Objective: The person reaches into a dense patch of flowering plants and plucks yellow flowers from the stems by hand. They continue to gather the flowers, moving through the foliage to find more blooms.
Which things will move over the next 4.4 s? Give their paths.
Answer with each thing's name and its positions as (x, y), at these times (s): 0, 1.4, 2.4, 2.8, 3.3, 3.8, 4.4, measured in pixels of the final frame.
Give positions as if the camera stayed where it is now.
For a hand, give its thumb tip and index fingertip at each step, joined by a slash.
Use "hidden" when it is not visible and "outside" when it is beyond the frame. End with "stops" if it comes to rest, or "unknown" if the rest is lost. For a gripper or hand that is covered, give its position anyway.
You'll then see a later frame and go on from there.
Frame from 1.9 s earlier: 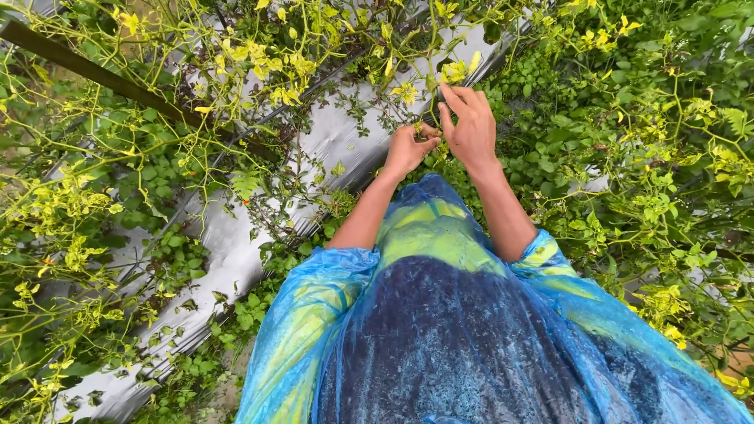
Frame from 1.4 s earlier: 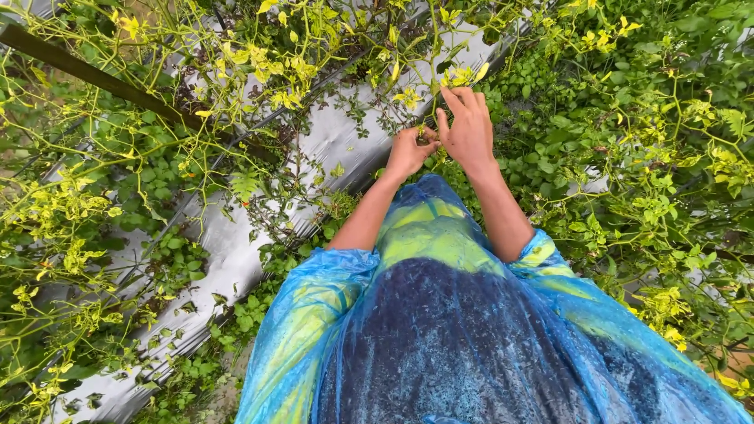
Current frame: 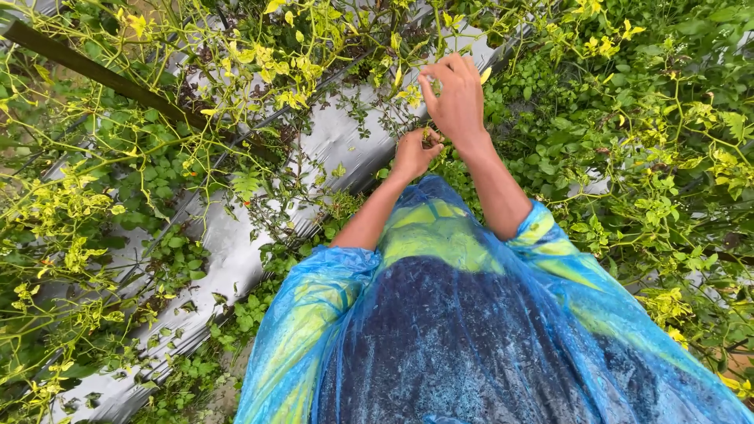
right hand: (419, 79)/(422, 73) (400, 74)/(404, 63) (413, 70)/(400, 51) (408, 71)/(403, 65) (398, 69)/(399, 71) (404, 73)/(395, 66) (423, 95)/(413, 97)

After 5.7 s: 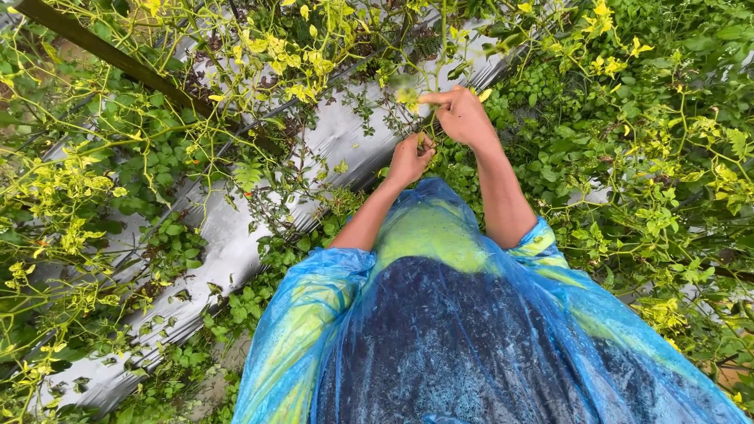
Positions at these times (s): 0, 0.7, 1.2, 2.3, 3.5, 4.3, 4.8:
thin green stem with yellow leaves: (431, 114) (430, 108) (433, 108) (436, 103) (466, 95) (491, 92) (491, 92)
left hand: (431, 149)/(430, 144) (427, 148)/(427, 144) (432, 151)/(429, 152) (440, 147)/(435, 145) (479, 140)/(475, 140) outside outside
right hand: (441, 118)/(420, 103) (478, 107)/(472, 104) (436, 71)/(434, 60) (485, 78)/(479, 76) (445, 45)/(441, 33) (464, 66)/(474, 76) (462, 64)/(483, 76)

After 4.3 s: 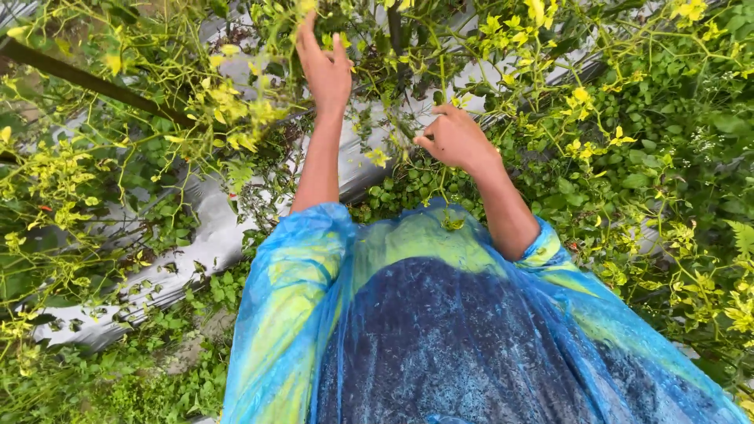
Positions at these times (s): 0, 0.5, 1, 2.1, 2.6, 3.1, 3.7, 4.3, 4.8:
left hand: (335, 38)/(316, 16) (331, 16)/(335, 12) (332, 40)/(338, 24) (369, 43)/(379, 7) (375, 23)/(387, 8) (385, 17)/(381, 2) (379, 62)/(389, 61) (416, 49)/outside (421, 35)/outside

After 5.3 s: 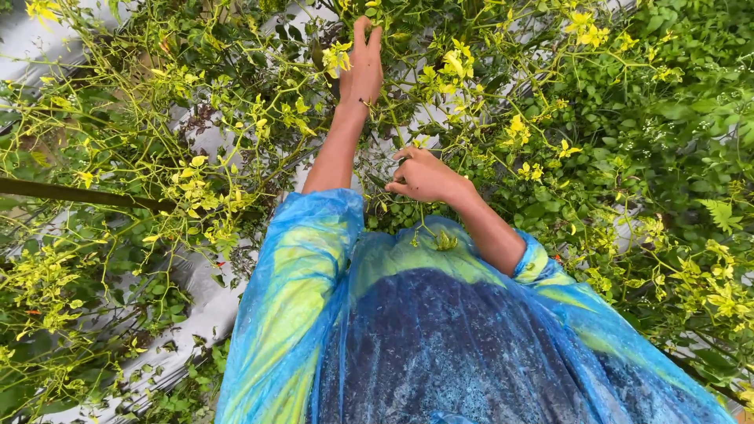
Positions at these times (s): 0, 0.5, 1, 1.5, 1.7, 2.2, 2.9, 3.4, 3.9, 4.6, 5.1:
left hand: (364, 62)/(380, 30) (395, 62)/(386, 59) (392, 84)/(397, 84) (405, 106)/(406, 92) (406, 106)/(406, 90) (404, 112)/(409, 84) (405, 116)/(413, 92) (404, 115)/(410, 110) (396, 113)/(399, 101) stops
right hand: (388, 191)/(400, 190) (386, 192)/(399, 190) (380, 170)/(381, 172) (422, 107)/(414, 80) (421, 109)/(411, 88) (415, 104)/(407, 98) (419, 106)/(412, 102) (424, 107)/(418, 106) (449, 108)/(441, 101) (432, 147)/(424, 134) (433, 126)/(430, 120)

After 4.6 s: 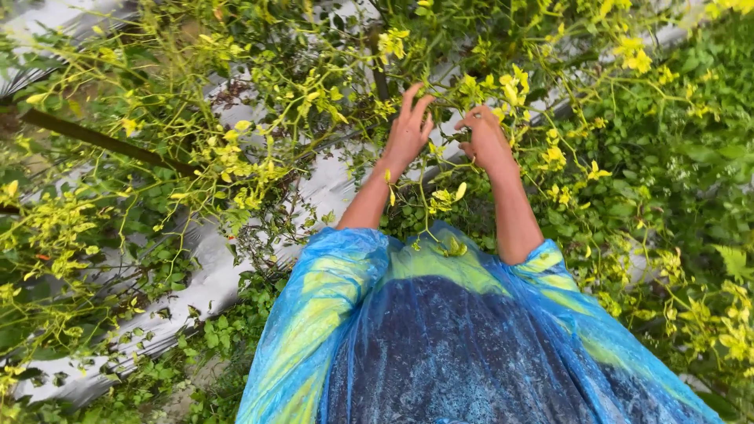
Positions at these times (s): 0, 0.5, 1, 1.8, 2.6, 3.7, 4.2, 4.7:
left hand: (430, 115)/(435, 100) (431, 115)/(436, 100) (408, 110)/(417, 98) (360, 135)/(372, 122) (355, 185)/(361, 175) (363, 201)/(364, 205) (355, 180)/(369, 150) (376, 164)/(390, 142)
right hand: (464, 149)/(458, 135) (465, 131)/(462, 125) (442, 137)/(444, 130) (434, 120)/(431, 112) (416, 173)/(414, 163) (453, 185)/(457, 177) (476, 112)/(494, 110) (502, 99)/(490, 87)

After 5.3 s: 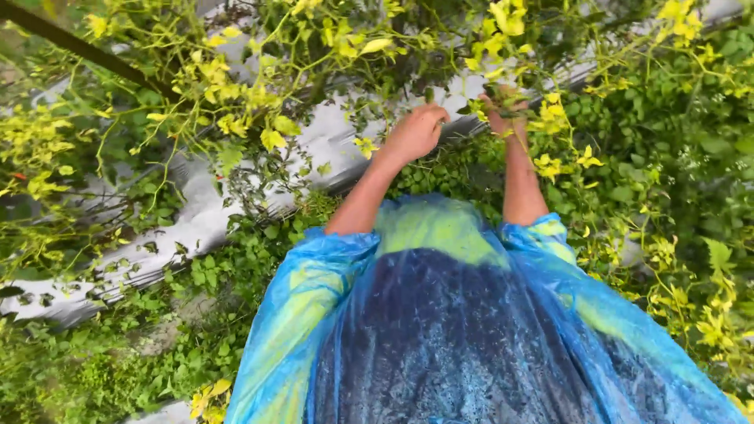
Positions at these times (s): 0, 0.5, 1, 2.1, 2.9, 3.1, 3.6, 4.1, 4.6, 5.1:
left hand: (437, 123)/(446, 123) (441, 127)/(443, 117) (411, 117)/(414, 115) (412, 103)/(407, 95) (441, 97)/(451, 78) (441, 104)/(452, 80) (443, 99)/(446, 82) (442, 97)/(447, 86) (444, 99)/(448, 88) (447, 96)/(446, 93)
right hand: (485, 103)/(497, 91) (500, 93)/(484, 86) (468, 85)/(484, 75) (465, 105)/(477, 77) (452, 93)/(457, 82) (454, 92)/(459, 81) (456, 94)/(460, 84) (456, 100)/(458, 91) stops

